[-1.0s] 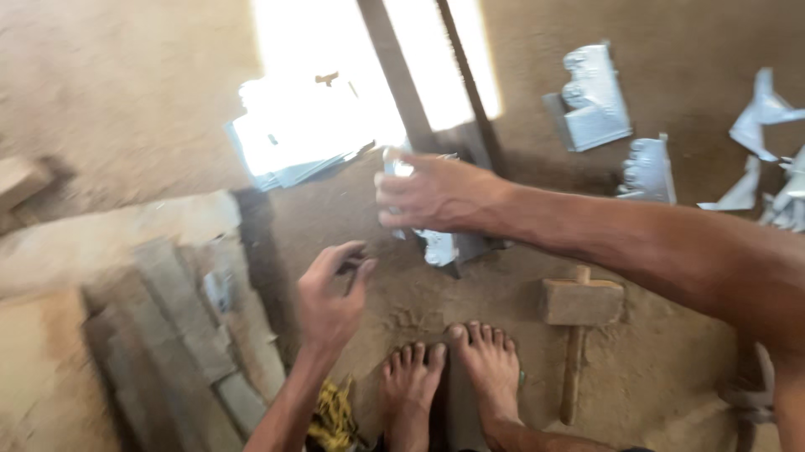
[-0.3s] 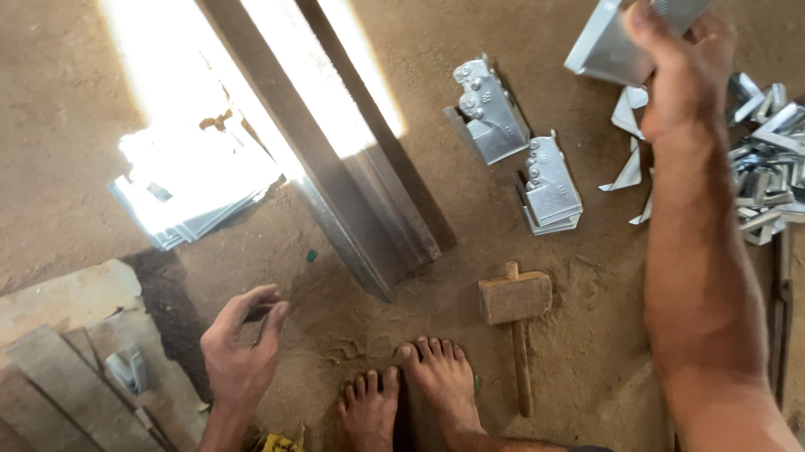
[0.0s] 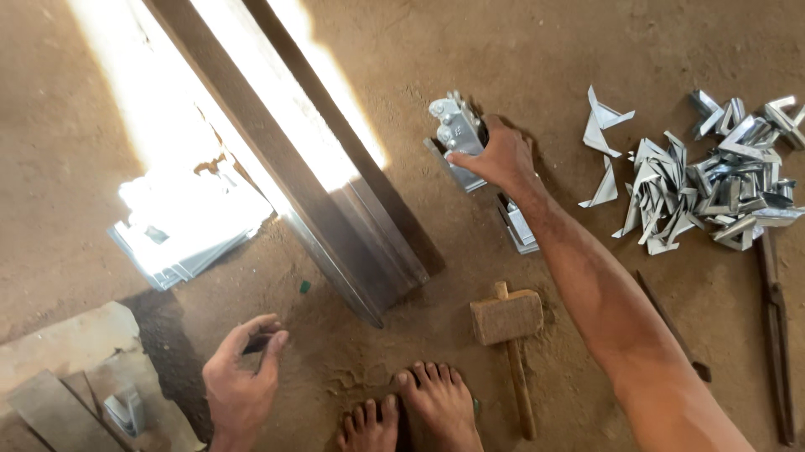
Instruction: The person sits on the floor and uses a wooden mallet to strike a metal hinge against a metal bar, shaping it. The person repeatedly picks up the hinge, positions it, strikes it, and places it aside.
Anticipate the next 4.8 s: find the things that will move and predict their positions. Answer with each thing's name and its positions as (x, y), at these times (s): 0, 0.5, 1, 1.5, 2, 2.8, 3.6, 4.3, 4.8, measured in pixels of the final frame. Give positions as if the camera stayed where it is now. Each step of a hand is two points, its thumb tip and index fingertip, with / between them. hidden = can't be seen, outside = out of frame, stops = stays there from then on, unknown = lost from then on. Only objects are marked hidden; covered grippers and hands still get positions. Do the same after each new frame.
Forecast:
embossed silver metal hinge plate: (460, 138) (442, 138) stops
embossed silver metal hinge plate: (192, 220) (192, 220) (198, 207) (215, 223) (296, 265) (332, 260) (335, 269) stops
left hand: (280, 336)/(270, 316) (248, 295)/(234, 266) (207, 229)/(148, 165) (209, 220)/(165, 193) (246, 240)/(243, 224) (340, 301)/(274, 255) (348, 303)/(287, 256) (351, 306)/(294, 259) (349, 304)/(298, 259)
right hand: (448, 160)/(484, 117) (428, 150)/(475, 105) (441, 247)/(447, 207) (418, 259)/(417, 226) (395, 257)/(383, 225) (381, 264)/(381, 250) (321, 245)/(327, 189) (318, 247)/(319, 219) (314, 243)/(313, 214)

